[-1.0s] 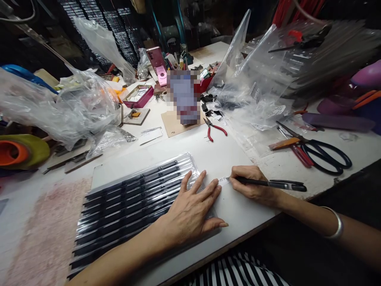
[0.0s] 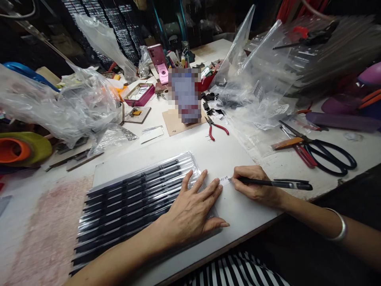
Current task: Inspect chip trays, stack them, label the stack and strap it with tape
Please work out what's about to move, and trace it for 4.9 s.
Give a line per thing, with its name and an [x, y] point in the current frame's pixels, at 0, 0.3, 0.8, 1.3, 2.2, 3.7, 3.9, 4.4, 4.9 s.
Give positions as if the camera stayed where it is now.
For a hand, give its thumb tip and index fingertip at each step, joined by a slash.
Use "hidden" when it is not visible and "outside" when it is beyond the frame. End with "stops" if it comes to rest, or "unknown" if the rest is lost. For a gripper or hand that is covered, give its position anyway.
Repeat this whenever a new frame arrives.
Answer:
black pen: [273, 184] [272, 184] hidden [251, 219] [248, 216] [265, 201] [262, 202] [261, 197] [261, 197]
right hand: [234, 179]/[242, 186] [233, 179]/[241, 186] [232, 176]/[233, 174] [226, 185]/[231, 193] [225, 186]/[231, 194] [230, 184]/[236, 191] stops

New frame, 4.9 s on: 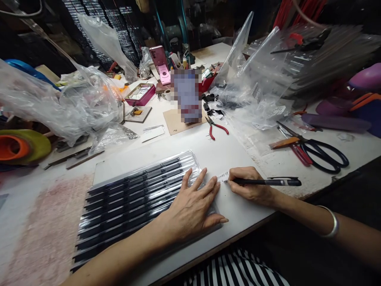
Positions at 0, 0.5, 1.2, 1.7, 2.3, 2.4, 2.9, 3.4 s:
black pen: [264, 182] [266, 171] [238, 134] [244, 134] stops
small white label: [223, 177] [224, 176] [226, 180] [225, 177] [231, 169] [257, 160] hidden hidden
clear lidded tray of black chips: [143, 207] [143, 207] [143, 207] [159, 209] [157, 229] [161, 211] [157, 213] [163, 209]
left hand: [228, 223]/[223, 185] [228, 222]/[223, 185] [229, 226]/[223, 187] [115, 239]/[106, 213] [137, 278]/[108, 246] [118, 281]/[88, 252] outside/[88, 249] [125, 272]/[95, 245]
right hand: [230, 180]/[237, 187] [233, 175]/[238, 180] [237, 154]/[237, 151] [229, 176]/[232, 178] [234, 168]/[235, 173] [247, 160]/[240, 163] [190, 191]/[191, 193] [196, 186]/[192, 180]

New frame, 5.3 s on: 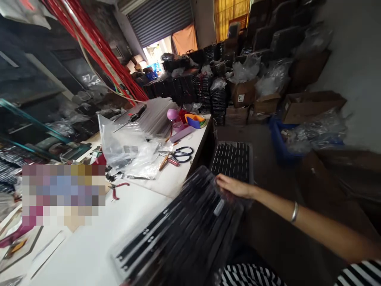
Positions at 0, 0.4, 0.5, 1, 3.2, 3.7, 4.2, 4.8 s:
small white label: [219, 207] [238, 144] [237, 147] hidden [238, 146] stops
clear lidded tray of black chips: [182, 234] [228, 166] [227, 168] [230, 167] stops
right hand: [215, 180]/[215, 183] [228, 138]/[228, 135] [229, 139]/[229, 136] [233, 143]/[234, 138] [242, 158]/[243, 149] [221, 162]/[222, 153] [223, 162]/[223, 152] [225, 161]/[223, 155]

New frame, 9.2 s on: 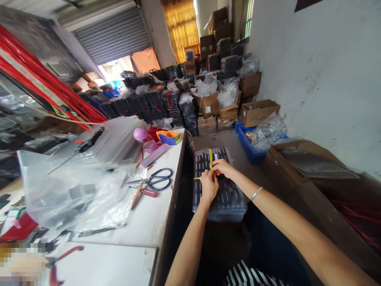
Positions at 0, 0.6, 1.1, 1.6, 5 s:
yellow strapping tape: [211, 163] [214, 163] [213, 160] [210, 181] [218, 170]
left hand: [213, 174]/[216, 176] [215, 174]/[214, 177] [215, 175]/[214, 176] [216, 173]/[215, 173] [228, 178]/[226, 185]
right hand: [209, 164]/[210, 166] [211, 163]/[212, 163] [207, 162]/[208, 162] [194, 212]/[193, 212] unknown

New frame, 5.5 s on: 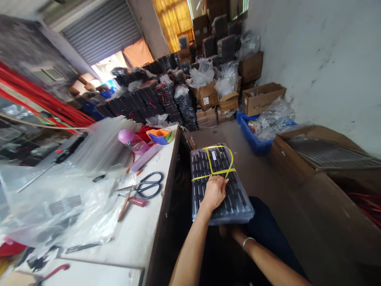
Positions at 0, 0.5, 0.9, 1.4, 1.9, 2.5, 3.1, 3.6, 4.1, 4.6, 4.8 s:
yellow strapping tape: [214, 172] [216, 171] [216, 179] [215, 184] [215, 192] [229, 191] [232, 169] [227, 171] [217, 168] [216, 197] [215, 197]
left hand: [226, 179]/[224, 188] [229, 179]/[227, 186] [223, 204]/[228, 204] [220, 204]/[226, 204] [224, 206]/[226, 198] [221, 176]/[220, 171] [221, 171]/[219, 164] [220, 168]/[217, 166] [216, 176]/[219, 188] [235, 232]/[238, 242] [239, 235]/[239, 246]

